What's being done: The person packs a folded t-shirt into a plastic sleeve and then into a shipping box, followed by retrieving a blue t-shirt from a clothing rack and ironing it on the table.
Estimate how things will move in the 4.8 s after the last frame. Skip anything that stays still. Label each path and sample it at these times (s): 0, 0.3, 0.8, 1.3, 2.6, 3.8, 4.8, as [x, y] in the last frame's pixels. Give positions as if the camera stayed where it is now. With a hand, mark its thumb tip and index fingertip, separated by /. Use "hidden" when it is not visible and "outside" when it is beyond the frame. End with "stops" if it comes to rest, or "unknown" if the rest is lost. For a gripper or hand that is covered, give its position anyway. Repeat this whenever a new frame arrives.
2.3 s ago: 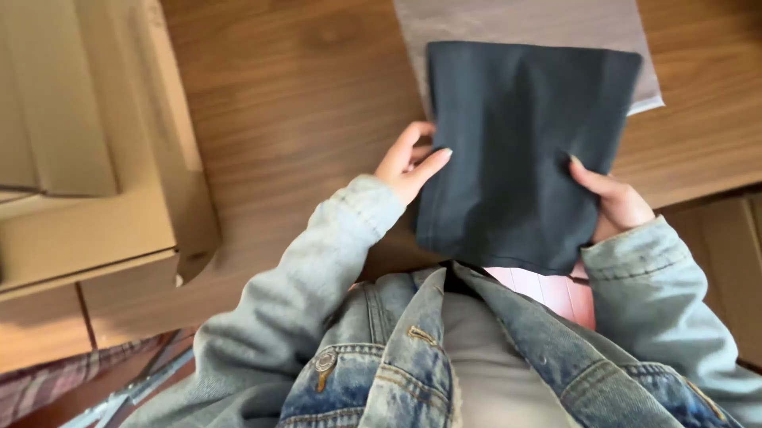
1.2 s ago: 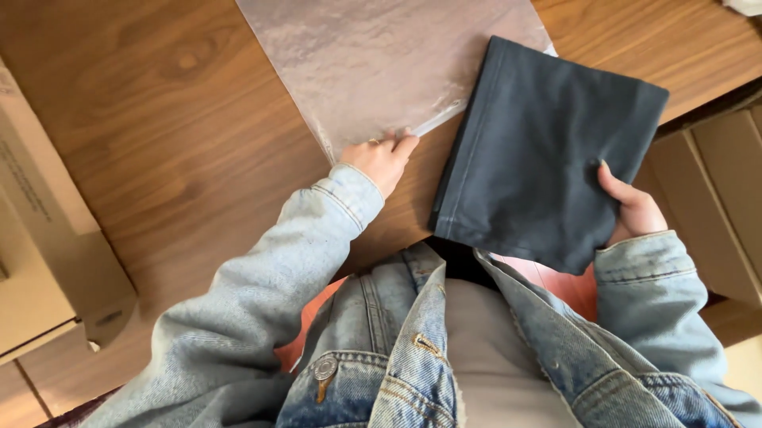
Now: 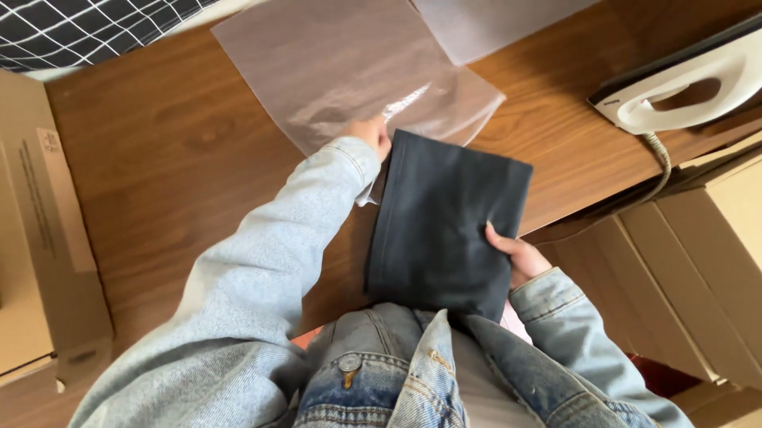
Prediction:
dark folded t-shirt: [446, 224] [437, 232] [430, 180] [377, 188] [229, 202] [236, 173] [174, 77]
clear plastic zip sleeve: [357, 77] [356, 67] [332, 83] [251, 105] [147, 154] [66, 142] [164, 108]
left hand: [388, 139]/[383, 140] [393, 153]/[387, 152] [350, 213]/[350, 202] [313, 228]/[303, 218] [299, 239]/[289, 235] [277, 251]/[274, 251] [280, 247]/[274, 259]
right hand: [477, 228]/[471, 229] [466, 233]/[462, 230] [463, 186]/[458, 186] [430, 186]/[430, 188] [305, 225]/[295, 199] [354, 195]/[357, 184] [303, 133]/[310, 121]

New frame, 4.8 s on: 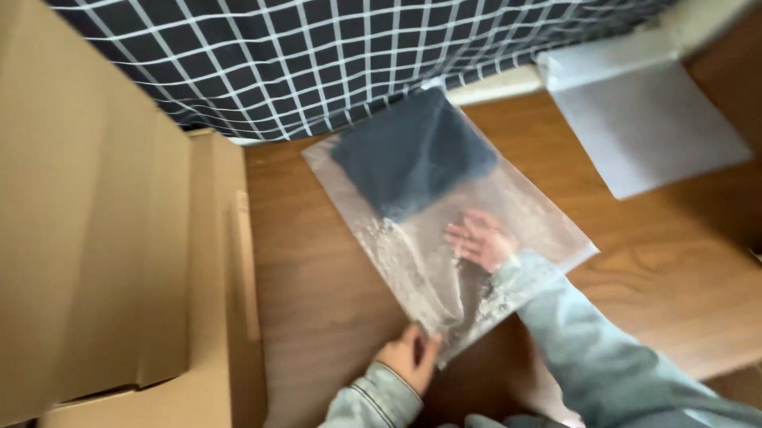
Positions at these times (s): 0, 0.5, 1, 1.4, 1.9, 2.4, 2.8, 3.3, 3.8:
dark folded t-shirt: [413, 152] [413, 152] [413, 152] [413, 152] [413, 152] [413, 152] [425, 247] [442, 322] [443, 331]
clear plastic zip sleeve: [443, 214] [436, 211] [442, 210] [430, 224] [414, 247] [416, 251] [425, 279] [440, 317] [443, 331]
left hand: [438, 339]/[421, 348] [435, 345]/[432, 359] [419, 342]/[425, 357] [395, 358]/[395, 349] [329, 381]/[348, 373] [356, 292]/[373, 269] [339, 324]/[350, 321] [354, 359]/[342, 362] [425, 326]/[405, 286]
right hand: [465, 225]/[466, 214] [468, 346]/[456, 345] [428, 347]/[429, 369] [496, 305]/[495, 322] [577, 305]/[576, 303] [487, 256]/[474, 243] [533, 315]/[518, 311] [529, 336]/[530, 344] [449, 320]/[439, 286]

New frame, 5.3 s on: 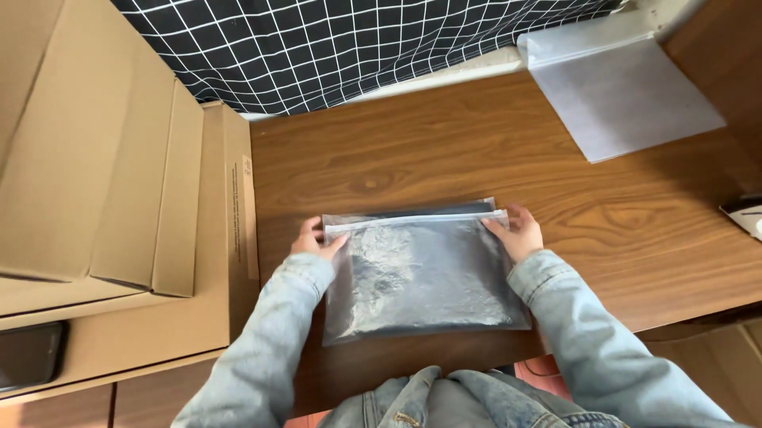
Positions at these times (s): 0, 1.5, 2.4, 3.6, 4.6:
dark folded t-shirt: [429, 267] [409, 225] [415, 226] [413, 229] [361, 251]
clear plastic zip sleeve: [424, 271] [399, 225] [403, 230] [404, 232] [353, 256]
left hand: [346, 238]/[320, 219] [341, 266]/[314, 246] [339, 292]/[333, 291] [344, 286]/[336, 288] [437, 264]/[441, 254]
right hand: [482, 222]/[506, 205] [466, 228]/[478, 204] [499, 237]/[505, 242] [486, 217]/[497, 203] [668, 330]/[659, 318]

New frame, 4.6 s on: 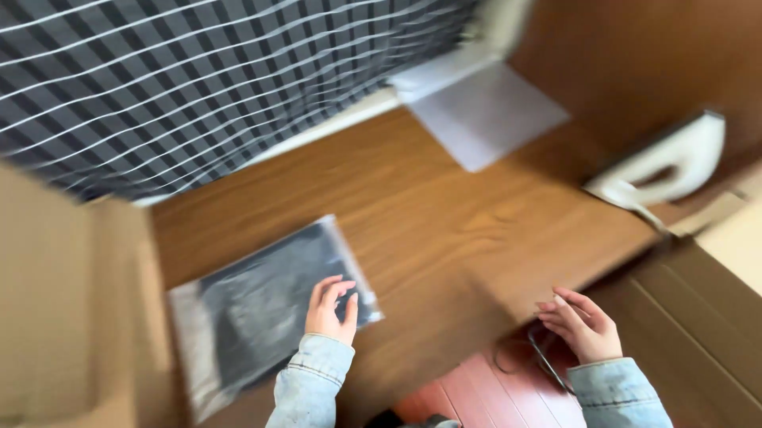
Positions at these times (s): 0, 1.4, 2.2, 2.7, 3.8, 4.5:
left hand: [352, 298]/[354, 288] outside outside outside outside outside
right hand: [559, 301]/[554, 293] outside outside outside outside outside

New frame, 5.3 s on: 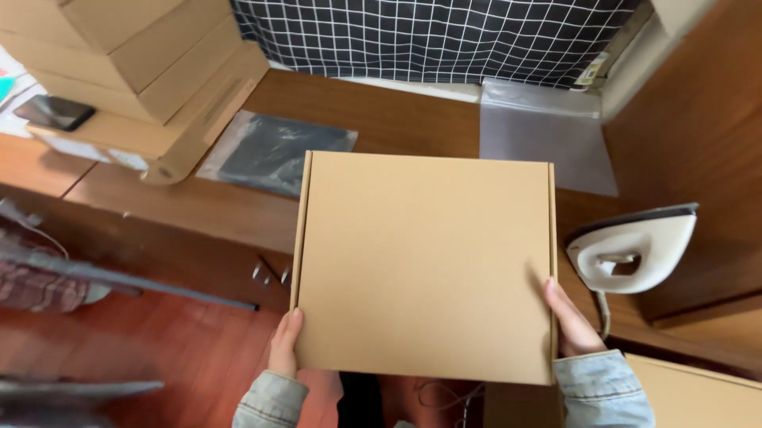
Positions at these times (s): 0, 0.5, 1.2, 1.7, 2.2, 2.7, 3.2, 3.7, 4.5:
dark folded t-shirt: [280, 152] [280, 152] [280, 152] [280, 152] [280, 152] [280, 152] [280, 152] [280, 152] [291, 167]
clear plastic zip sleeve: [274, 152] [274, 152] [274, 152] [274, 152] [274, 152] [274, 152] [274, 152] [274, 152] [287, 166]
brown cardboard shipping box: [426, 262] [434, 170] [439, 162] [442, 167] [442, 166] [451, 172] [447, 148] [442, 154] [442, 154]
left hand: [297, 311]/[302, 307] [348, 189]/[341, 198] [353, 174]/[336, 194] [351, 183]/[333, 206] [354, 179]/[333, 205] [338, 182]/[341, 206] [372, 8]/[376, 5] [298, 140]/[303, 139] [233, 170]/[225, 168]
right hand: [548, 284]/[544, 278] [507, 216]/[533, 200] [490, 217]/[500, 198] [491, 218]/[502, 199] [492, 217]/[502, 197] [556, 197]/[536, 204] [533, 201]/[539, 193] [535, 182]/[543, 176] [340, 186]/[368, 180]

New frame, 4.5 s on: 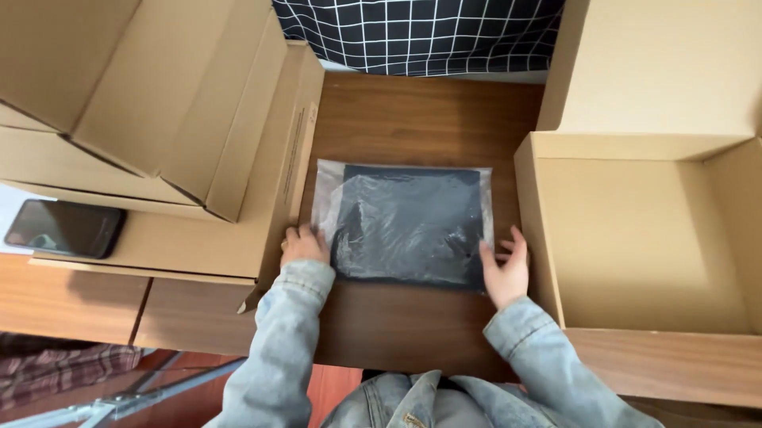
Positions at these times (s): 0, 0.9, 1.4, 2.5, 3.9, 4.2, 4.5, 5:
dark folded t-shirt: [407, 226] [523, 261] [626, 234] [607, 233] hidden hidden hidden hidden
clear plastic zip sleeve: [400, 225] [524, 262] [626, 235] [601, 234] hidden hidden hidden hidden
brown cardboard shipping box: [649, 220] [649, 220] [649, 220] [670, 195] [659, 263] outside outside outside
left hand: [322, 234]/[307, 229] [402, 240]/[385, 235] [542, 241]/[535, 225] [598, 125]/[573, 122] [513, 314]/[504, 295] [496, 315]/[492, 268] [593, 236]/[552, 192] [599, 152]/[568, 113]
right hand: [483, 245]/[514, 229] [676, 296]/[680, 274] [744, 240]/[754, 217] [745, 249]/[741, 245] outside outside outside outside

